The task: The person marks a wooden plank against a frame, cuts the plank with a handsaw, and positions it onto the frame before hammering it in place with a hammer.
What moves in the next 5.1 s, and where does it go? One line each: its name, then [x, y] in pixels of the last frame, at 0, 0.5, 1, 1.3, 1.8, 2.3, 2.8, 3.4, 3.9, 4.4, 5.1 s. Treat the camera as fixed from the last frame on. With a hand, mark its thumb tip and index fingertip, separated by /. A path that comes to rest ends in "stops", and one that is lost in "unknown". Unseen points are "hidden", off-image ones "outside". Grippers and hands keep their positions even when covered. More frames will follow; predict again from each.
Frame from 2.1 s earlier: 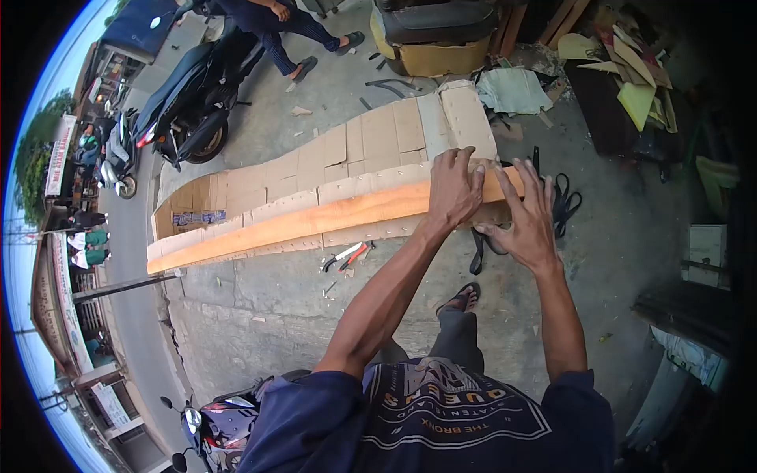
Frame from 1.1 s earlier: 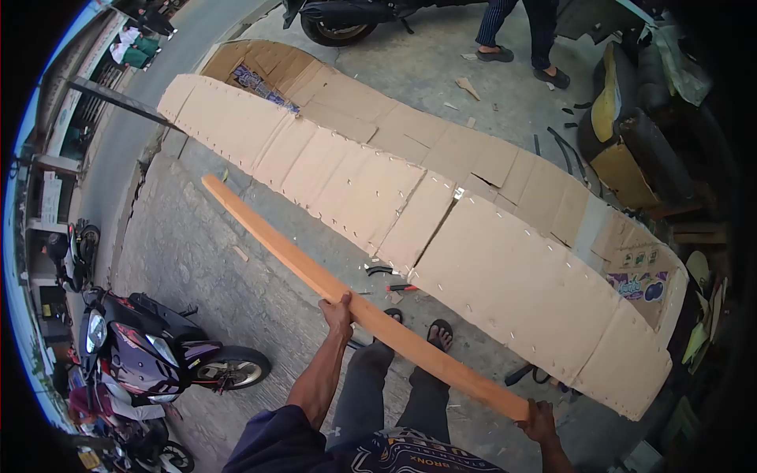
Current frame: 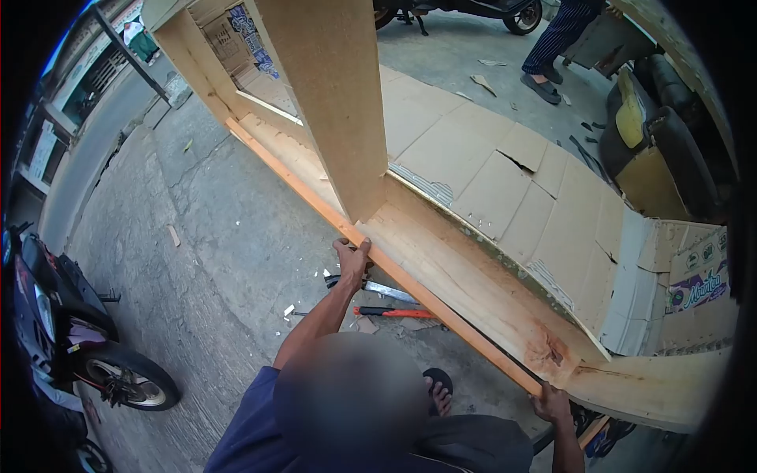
long orange wooden plank: [381, 260] [381, 261] [386, 260] [389, 262] [445, 309] [446, 310] [449, 310] [410, 276] [409, 277] [426, 293] [426, 293]
claw hammer with orange and black handle: [400, 313] [400, 313] [400, 313] [400, 313] [400, 313] [400, 313] [400, 313] [400, 313] [400, 313] [405, 304] [414, 305]
left hand: [368, 236]/[350, 237] [369, 236]/[352, 236] [363, 231]/[350, 228] [360, 233]/[349, 228] [355, 230]/[364, 230] [354, 231]/[359, 230] [359, 228]/[362, 229] [361, 230]/[362, 227] [357, 232]/[357, 234] [378, 284]/[381, 290] [391, 294]/[382, 300]
right hand: [530, 395]/[542, 384] [527, 394]/[538, 386] [536, 387]/[548, 374] [535, 392]/[546, 377] [540, 395]/[560, 402] [559, 389]/[558, 389] [561, 385]/[557, 385] [562, 381]/[557, 381] [552, 380]/[543, 380] [493, 386]/[487, 384] [584, 437]/[601, 435]

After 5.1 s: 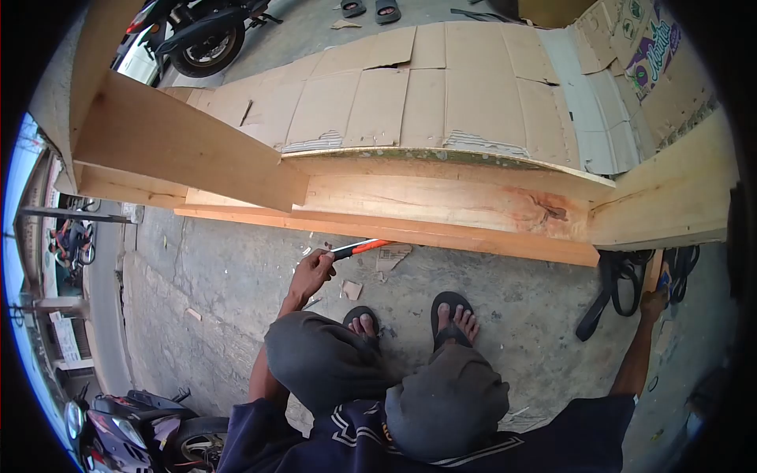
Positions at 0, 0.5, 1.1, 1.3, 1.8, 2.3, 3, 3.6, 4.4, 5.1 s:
long orange wooden plank: [373, 231] [373, 231] [332, 223] [325, 221] [317, 216] [322, 221] [335, 219] stops
handsaw with blue handle: [664, 284] [661, 288] [632, 443] [568, 360] [303, 252] [332, 240] [325, 222] [324, 211] [524, 306] [417, 309]
left hand: [329, 249]/[333, 259] [289, 262]/[295, 266] [319, 222]/[306, 220] [320, 224]/[310, 222] [327, 223]/[326, 217] [324, 226]/[326, 217] [325, 232]/[340, 243] [325, 220]/[331, 236] [312, 222]/[319, 231] [315, 222]/[320, 233]
right hand: [649, 286]/[665, 276] [655, 293]/[665, 292] unknown

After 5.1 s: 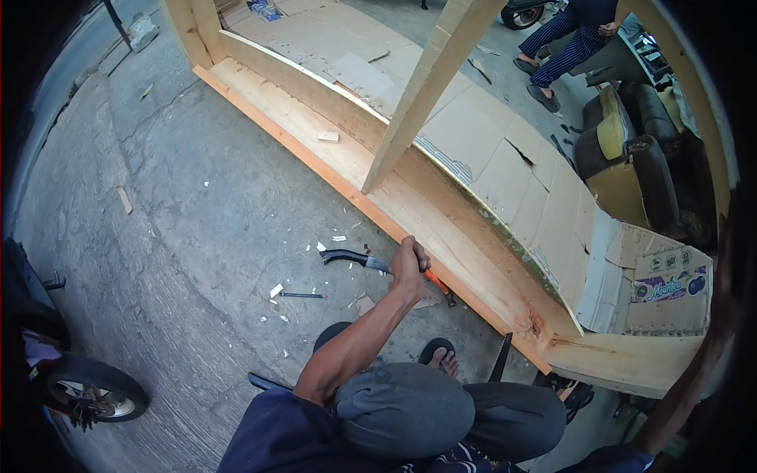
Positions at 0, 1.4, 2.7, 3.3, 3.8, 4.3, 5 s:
long orange wooden plank: [376, 214] [382, 231] [374, 223] [369, 228] [367, 224] stops
handsaw with blue handle: [499, 364] [499, 364] hidden [483, 379] [485, 375] [483, 376] [497, 409]
claw hammer with orange and black handle: [434, 280] [402, 317] [357, 302] stops
left hand: [411, 234]/[416, 251] [383, 258]/[385, 279] [337, 165]/[338, 173] stops

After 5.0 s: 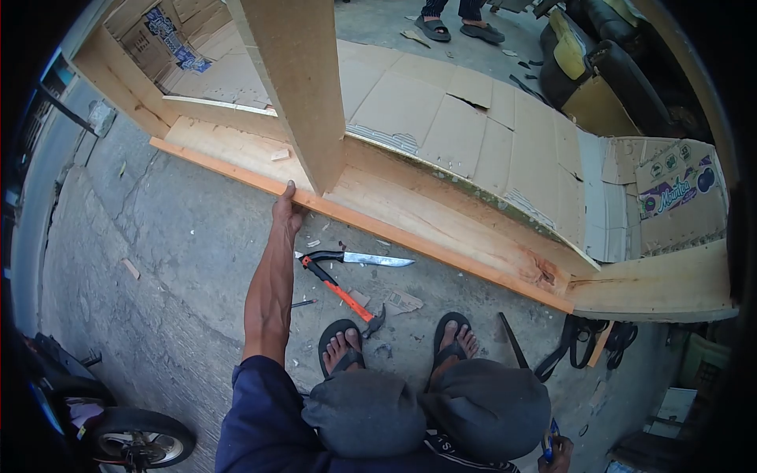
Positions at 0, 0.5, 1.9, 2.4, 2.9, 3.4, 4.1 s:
long orange wooden plank: [355, 219] [360, 226] stops
handsaw with blue handle: [526, 372] [526, 402] [387, 262] [378, 258] [376, 259] [376, 254] [371, 246]
left hand: [291, 179]/[297, 183] [286, 189]/[294, 191] [321, 214]/[316, 203] [319, 213]/[311, 200] [315, 209]/[308, 197] [312, 203]/[304, 191] [315, 208]/[309, 199]
right hand: [541, 456]/[546, 440] [547, 424]/[542, 427] [433, 306]/[409, 294] [431, 311]/[402, 297] [423, 313]/[399, 297] [425, 307]/[403, 293] [424, 302]/[400, 289]

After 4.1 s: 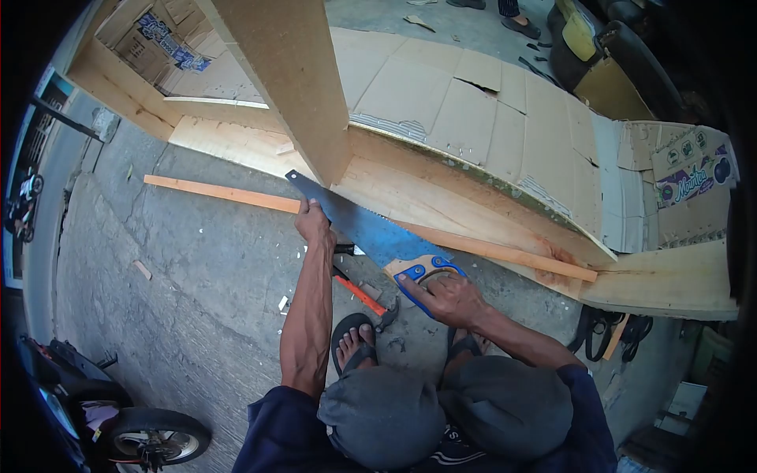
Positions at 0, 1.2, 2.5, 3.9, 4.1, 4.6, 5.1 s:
handsaw with blue handle: [378, 240] [400, 247] [408, 236] [424, 240] stops
left hand: [322, 201]/[316, 192] [333, 202]/[327, 190] [335, 193]/[333, 184] [342, 202]/[334, 187] stops
right hand: [436, 297]/[410, 284] [447, 296]/[420, 281] [448, 284]/[424, 271] [470, 285]/[443, 274] [463, 284]/[436, 274] [465, 290]/[438, 281] [459, 290]/[434, 279]

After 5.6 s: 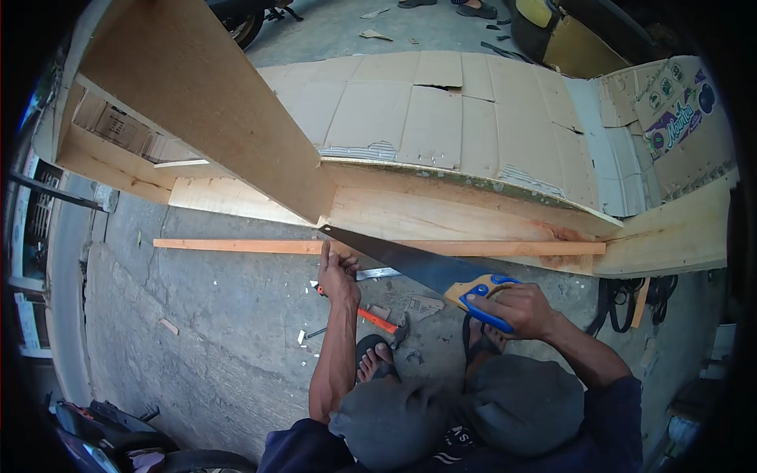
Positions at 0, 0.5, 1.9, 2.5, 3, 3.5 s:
long orange wooden plank: [376, 247] [377, 249] [380, 232] [472, 242] [411, 234] [336, 229]
handsaw with blue handle: [432, 272] [580, 405] hidden [577, 398] stops
left hand: [329, 250]/[326, 238] [308, 232]/[294, 244] [308, 216]/[301, 211] [285, 249]/[278, 250] [273, 258]/[263, 244] [254, 247]/[240, 215]
right hand: [499, 315]/[476, 298] [506, 397]/[499, 387] [504, 255]/[500, 231] [497, 281]/[504, 257] [515, 265]/[522, 246] [457, 274]/[442, 250]

